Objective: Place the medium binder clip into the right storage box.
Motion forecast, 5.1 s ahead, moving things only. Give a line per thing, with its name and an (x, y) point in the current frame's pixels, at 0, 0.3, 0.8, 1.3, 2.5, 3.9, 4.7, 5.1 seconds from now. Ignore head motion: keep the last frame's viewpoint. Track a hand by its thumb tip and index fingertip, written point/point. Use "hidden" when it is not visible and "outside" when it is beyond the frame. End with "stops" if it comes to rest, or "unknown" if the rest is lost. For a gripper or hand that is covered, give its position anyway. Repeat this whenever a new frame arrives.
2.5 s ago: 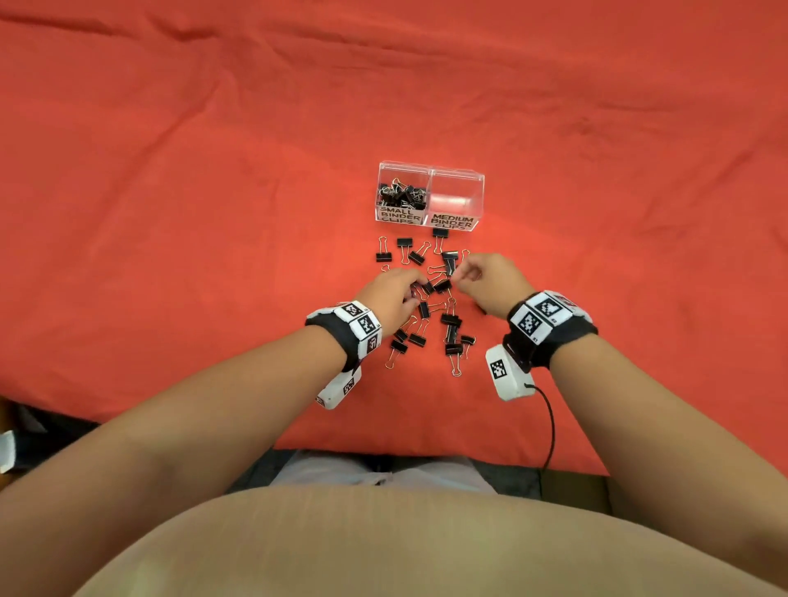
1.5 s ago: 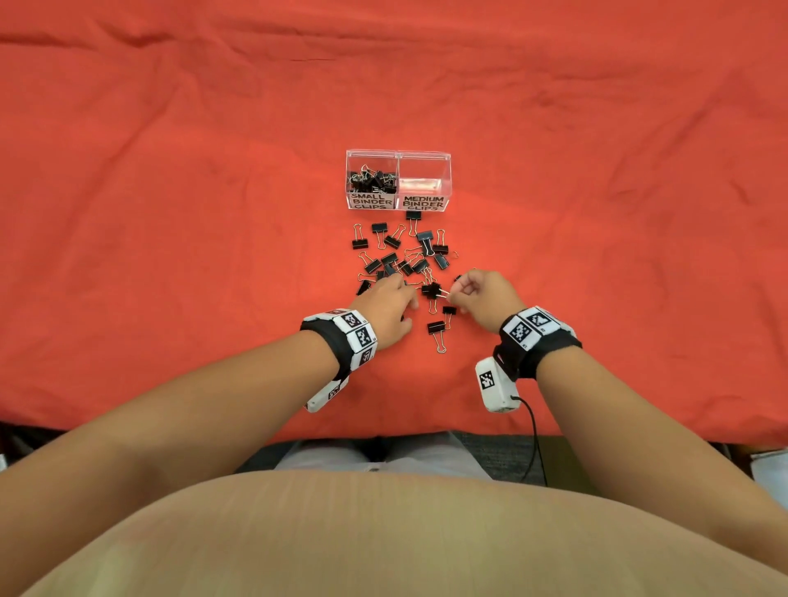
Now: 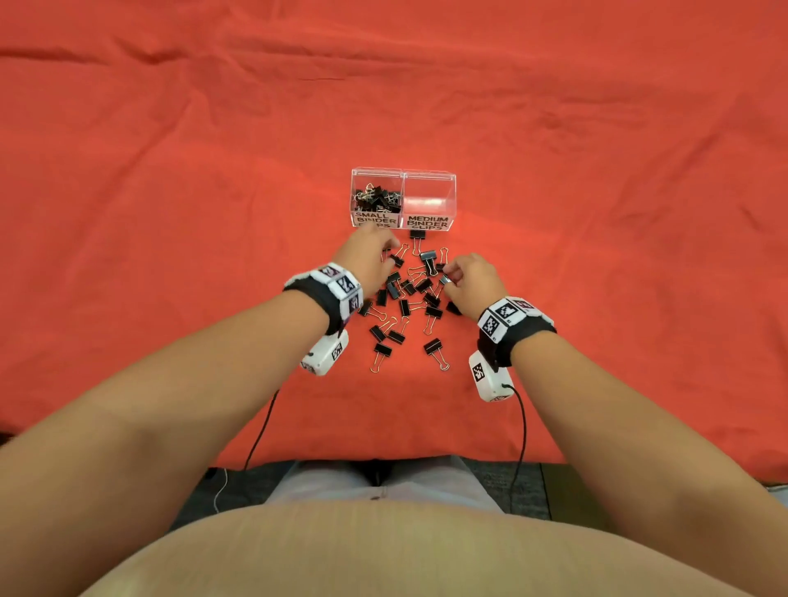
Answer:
black binder clip: (383, 247) (383, 247) (383, 247) (383, 247) hidden (359, 262) (370, 261) hidden
black binder clip: (441, 267) (441, 267) (441, 267) (441, 267) (456, 259) hidden hidden hidden
black binder clip: (446, 281) (446, 286) (426, 305) (438, 230) (433, 205) hidden hidden hidden
left hand: (392, 256)/(398, 243) (392, 288)/(393, 278) (397, 298)/(396, 276) (397, 298)/(395, 282) (420, 246)/(430, 235) (348, 254)/(352, 253) (369, 264)/(367, 255) (348, 266)/(362, 252)
right hand: (450, 283)/(446, 274) (442, 290)/(445, 283) (420, 315)/(421, 303) (433, 237)/(431, 229) (449, 262)/(447, 247) (421, 215)/(409, 212) (436, 259)/(429, 257) (440, 278)/(433, 261)

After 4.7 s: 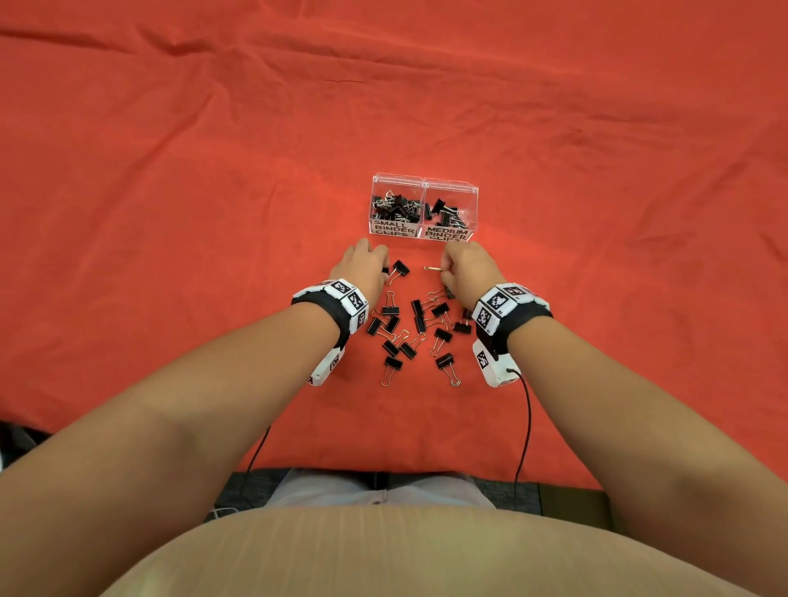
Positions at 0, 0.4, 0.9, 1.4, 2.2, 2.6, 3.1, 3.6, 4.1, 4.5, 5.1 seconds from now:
black binder clip: (440, 310) (440, 310) (440, 310) (440, 310) (440, 310) (440, 310) (440, 310) (440, 310) (443, 303) (446, 303) (449, 328)
black binder clip: (462, 327) (462, 327) (462, 327) (462, 327) (462, 327) (462, 327) (467, 321) (459, 191) hidden hidden hidden
black binder clip: (448, 293) (452, 285) (448, 293) (461, 200) hidden hidden hidden hidden hidden hidden hidden
black binder clip: (467, 313) hidden hidden hidden (474, 305) (483, 311) (480, 319) (471, 192) hidden hidden hidden
black binder clip: (420, 324) (420, 324) (420, 324) (420, 324) (420, 324) (420, 324) (422, 321) (424, 303) (426, 285) (428, 270) hidden
black binder clip: (385, 270) hidden hidden hidden (456, 204) hidden hidden hidden hidden hidden hidden
left hand: (384, 273)/(382, 264) (363, 273)/(377, 260) (360, 282)/(384, 263) (383, 272)/(382, 266) (447, 200)/(457, 193) (437, 289)/(444, 285) (422, 325)/(417, 312) (417, 307)/(410, 303) (415, 310)/(418, 296) (424, 273)/(430, 264) (442, 237)/(448, 223)
right hand: (452, 272)/(445, 269) (455, 292)/(449, 274) (450, 297)/(447, 290) (464, 210)/(460, 201) (467, 310)/(465, 301) (488, 304)/(470, 302) (465, 325)/(463, 316) (454, 194)/(454, 188) (445, 299)/(443, 289) (446, 306)/(443, 299) (448, 342)/(432, 326)

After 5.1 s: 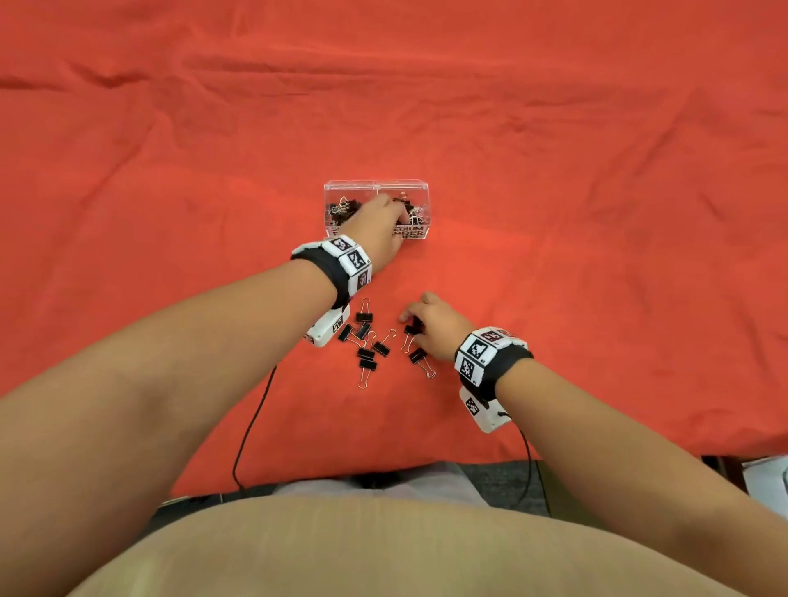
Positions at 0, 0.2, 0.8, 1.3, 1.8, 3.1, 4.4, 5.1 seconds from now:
black binder clip: (417, 356) (417, 356) (417, 356) (417, 356) (417, 356) (409, 371) (412, 377) (399, 336)
black binder clip: (345, 332) (345, 332) (345, 332) (345, 332) (345, 332) (345, 332) (345, 332) (336, 348)
black binder clip: (414, 327) (418, 324) (423, 339) (421, 330) (417, 187) hidden hidden hidden
black binder clip: (419, 322) (421, 320) (422, 325) (422, 330) (417, 188) hidden hidden hidden
left hand: (399, 235)/(403, 221) (377, 289)/(383, 281) (368, 336)/(372, 309) (365, 335)/(369, 308) (366, 333)/(363, 310) (363, 325)/(367, 313) (394, 209)/(416, 201) (340, 354)/(349, 327)
right hand: (420, 336)/(403, 322) (418, 338)/(412, 324) (426, 343)/(417, 342) (415, 340)/(412, 331) (410, 195)/(405, 181) (400, 361)/(398, 343) (416, 369)/(398, 356) (400, 346)/(394, 331)

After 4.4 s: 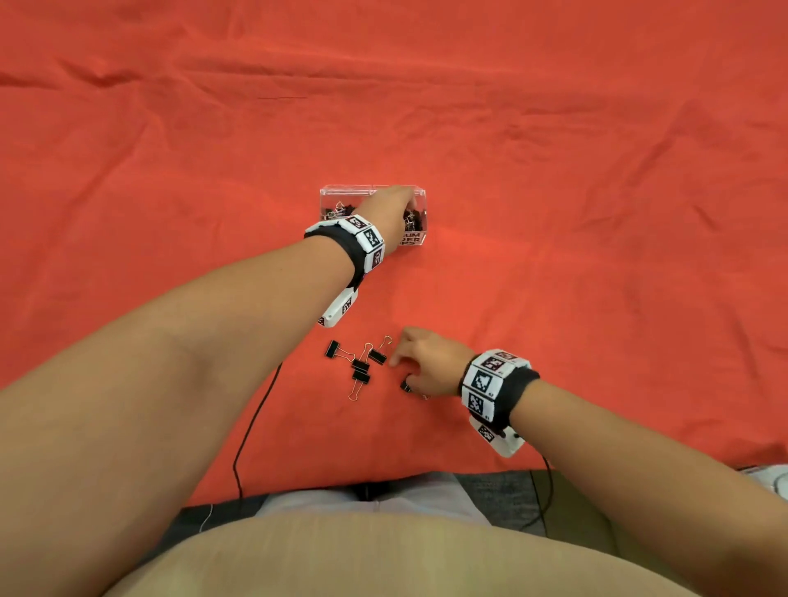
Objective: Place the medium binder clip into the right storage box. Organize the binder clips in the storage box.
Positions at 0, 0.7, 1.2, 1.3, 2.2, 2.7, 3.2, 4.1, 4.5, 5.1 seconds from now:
black binder clip: (406, 385) (393, 346) (387, 343) (393, 334) hidden hidden hidden hidden hidden hidden
black binder clip: (361, 377) (361, 377) (361, 377) (361, 377) (361, 377) (358, 381) (440, 243) hidden hidden hidden
black binder clip: (377, 357) (377, 357) (378, 348) (383, 339) hidden hidden hidden hidden hidden hidden
black binder clip: (361, 366) (361, 366) (361, 366) (361, 363) (364, 344) (361, 248) (389, 197) hidden hidden hidden
black binder clip: (332, 350) (333, 351) (347, 354) (358, 353) (360, 342) (358, 246) (388, 195) hidden hidden hidden
left hand: (390, 215)/(413, 208) (334, 361)/(344, 334) (354, 358)/(347, 343) (362, 359)/(357, 344) (356, 352)/(370, 335) (367, 267)/(369, 244) (392, 211)/(397, 193) (398, 230)/(417, 220) (358, 202)/(364, 188) (323, 190)/(316, 176)
right hand: (410, 377)/(392, 364) (395, 354)/(389, 339) (381, 358)/(376, 346) (385, 347)/(380, 336) (413, 212)/(393, 202) (361, 384)/(344, 373) (430, 252)/(428, 250) (429, 206)/(420, 203) (418, 207)/(415, 204) (420, 184)/(432, 185)

